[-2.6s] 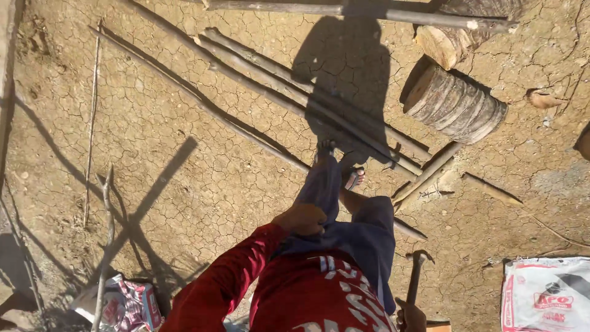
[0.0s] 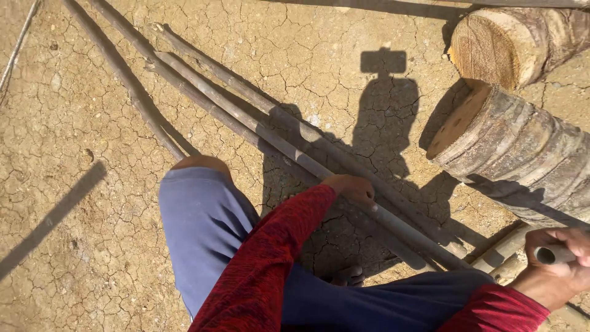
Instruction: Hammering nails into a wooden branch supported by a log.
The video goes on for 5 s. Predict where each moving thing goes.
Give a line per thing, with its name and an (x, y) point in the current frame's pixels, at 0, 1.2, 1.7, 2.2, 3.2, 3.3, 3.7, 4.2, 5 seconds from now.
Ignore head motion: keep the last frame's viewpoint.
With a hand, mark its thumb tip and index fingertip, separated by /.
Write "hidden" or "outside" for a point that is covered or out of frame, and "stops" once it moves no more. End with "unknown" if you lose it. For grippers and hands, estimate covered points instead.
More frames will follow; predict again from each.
long grey wooden branch: (521, 3) outside (380, 61) (378, 64) (356, 51) (353, 53) (375, 61) (435, 90) (498, 117)
left hand: (372, 207)/(359, 204) outside (410, 89)/(417, 79) (375, 83)/(390, 66) (384, 61)/(378, 61) (390, 63)/(381, 64) (374, 70)/(387, 60) (409, 86)/(423, 56) (485, 113)/(516, 89)

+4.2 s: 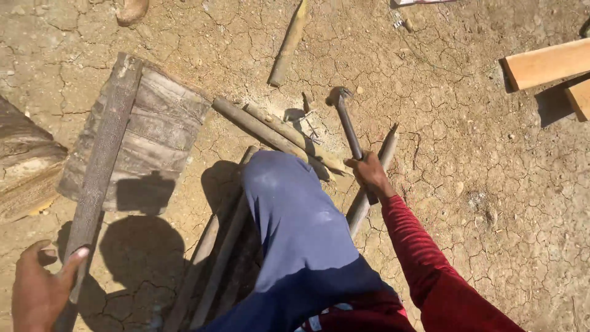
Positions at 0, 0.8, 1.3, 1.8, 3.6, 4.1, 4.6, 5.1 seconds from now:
claw hammer: (352, 140) (363, 184) (363, 184) (363, 184) (363, 184) (363, 184) (363, 184) hidden
long grey wooden branch: (81, 240) (77, 213) (68, 225) (52, 306) (96, 167) (118, 159) (110, 189) (53, 203)
left hand: (88, 253)/(46, 249) (97, 192)/(61, 176) (94, 192)/(55, 179) (112, 179)/(80, 170) (127, 132)/(125, 140) (182, 123)/(174, 122) (194, 147)/(188, 140) (189, 163)/(180, 152)
right hand: (346, 159)/(355, 163) (317, 130)/(312, 127) (300, 127)/(299, 124) (300, 113)/(299, 112) (132, 123)/(123, 119) (123, 171)/(115, 173) (121, 184)/(97, 191) (102, 98)/(77, 87)

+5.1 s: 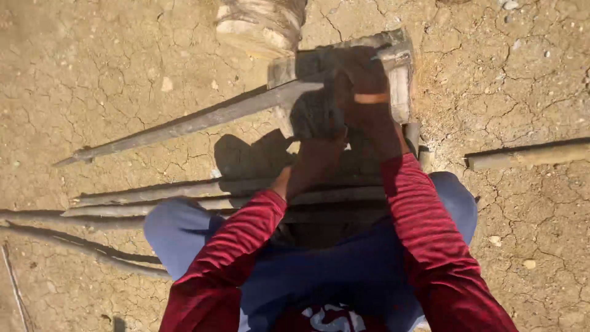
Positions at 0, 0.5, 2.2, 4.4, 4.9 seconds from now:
long grey wooden branch: (244, 106) (172, 156) (157, 124) (214, 122) (213, 119)
small metal nail: hidden (142, 176) hidden (183, 144) (181, 140)
left hand: (334, 154)/(338, 139) (142, 166)/(161, 161) (79, 147)/(81, 135) (178, 125)/(195, 132) (177, 124)/(185, 136)
right hand: (337, 81)/(333, 61) (380, 89)/(392, 64) (397, 94)/(422, 68) unknown

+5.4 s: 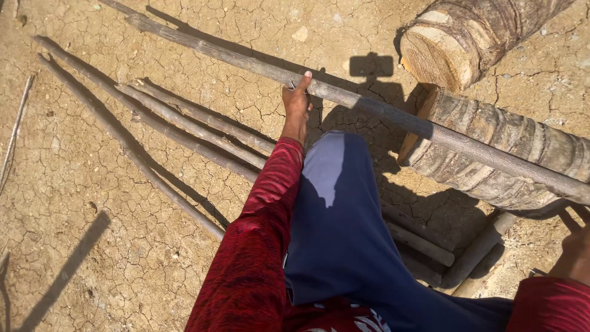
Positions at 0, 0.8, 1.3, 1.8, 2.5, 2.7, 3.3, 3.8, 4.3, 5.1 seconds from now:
long grey wooden branch: (336, 95) (343, 107) (341, 109) (346, 110) (337, 108) (337, 109) (329, 116) (329, 105) (337, 104) (335, 112)
small metal nail: (291, 86) (263, 86) (258, 86) hidden hidden hidden hidden hidden hidden hidden
left hand: (310, 72)/(299, 79) (270, 79)/(272, 89) (267, 76)/(270, 82) (264, 77)/(270, 85) (266, 81)/(270, 91) (286, 83)/(287, 93) (312, 96)/(311, 103) (319, 89)/(316, 98) (323, 86)/(319, 95) (317, 98)/(327, 101)
right hand: outside/(588, 197) (561, 186)/(550, 189) (555, 188)/(548, 187) (542, 188)/(545, 187) (535, 187)/(534, 185) (529, 185)/(527, 184) (526, 187)/(525, 187) (528, 187)/(525, 185) (532, 190)/(528, 187) (512, 185)/(513, 184)

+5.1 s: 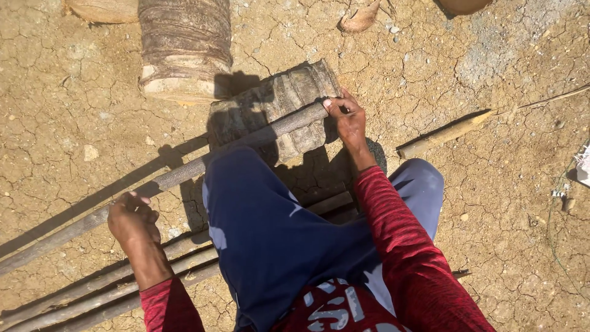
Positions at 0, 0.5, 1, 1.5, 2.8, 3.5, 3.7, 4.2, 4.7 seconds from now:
claw hammer: hidden hidden hidden hidden (413, 288) (422, 289) (447, 266) (391, 169) (313, 143)
long grey wooden branch: (161, 183) (163, 182) (177, 179) (183, 176) (228, 157) (185, 179) (179, 176) (185, 174) (167, 171)
small metal nail: hidden hidden (291, 99) (302, 107) (293, 107) (303, 107) (303, 104) (311, 106) (313, 108)
left hand: (120, 201)/(135, 191) (318, 88)/(323, 99) (297, 98)/(306, 103) (309, 103)/(314, 107) (304, 107)/(306, 110) (305, 108)/(305, 105) (305, 115)/(300, 109) (321, 103)/(317, 105) (322, 112)/(315, 98)
right hand: (327, 104)/(329, 101) (329, 106)/(331, 103) (331, 107)/(334, 107) (331, 107)/(334, 107) (429, 212)/(435, 211) (415, 280)/(419, 283) (435, 269)/(439, 268) (374, 197)/(383, 184) (334, 171)/(345, 158)

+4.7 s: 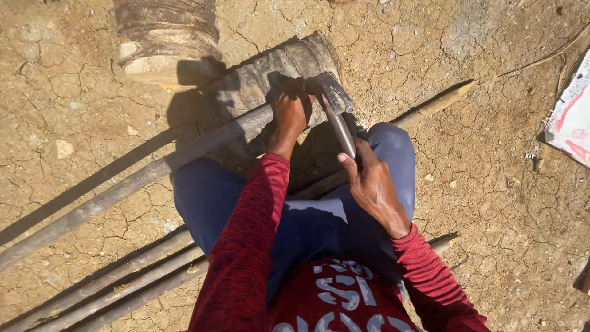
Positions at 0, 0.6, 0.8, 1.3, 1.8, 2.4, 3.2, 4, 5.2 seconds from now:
claw hammer: (339, 124) (332, 135) (329, 126) (350, 140) (337, 110) (371, 137) (349, 114) (358, 116) (353, 118)
long grey wooden branch: (152, 172) (160, 171) (157, 175) (160, 173) (154, 158) (155, 165) (154, 171) (135, 167) (131, 164)
small metal nail: (310, 93) (305, 95) (305, 100) (306, 94) (306, 88) (306, 81) (308, 87) (317, 78) (317, 78)
left hand: (313, 97)/(305, 84) (315, 90)/(310, 89) (312, 89)/(306, 86) (314, 91)/(310, 90) (315, 85)/(309, 80) (312, 86)/(311, 85) (309, 86)/(304, 82) (169, 144)/(150, 143) (184, 145)/(166, 145)
right hand: (341, 155)/(350, 141) (344, 167)/(353, 145) (343, 163)/(354, 145) (350, 171)/(356, 151) (338, 141)/(346, 129) (365, 172)/(369, 155) (337, 127)/(343, 123) (342, 119)/(348, 113) (348, 136)/(356, 123)

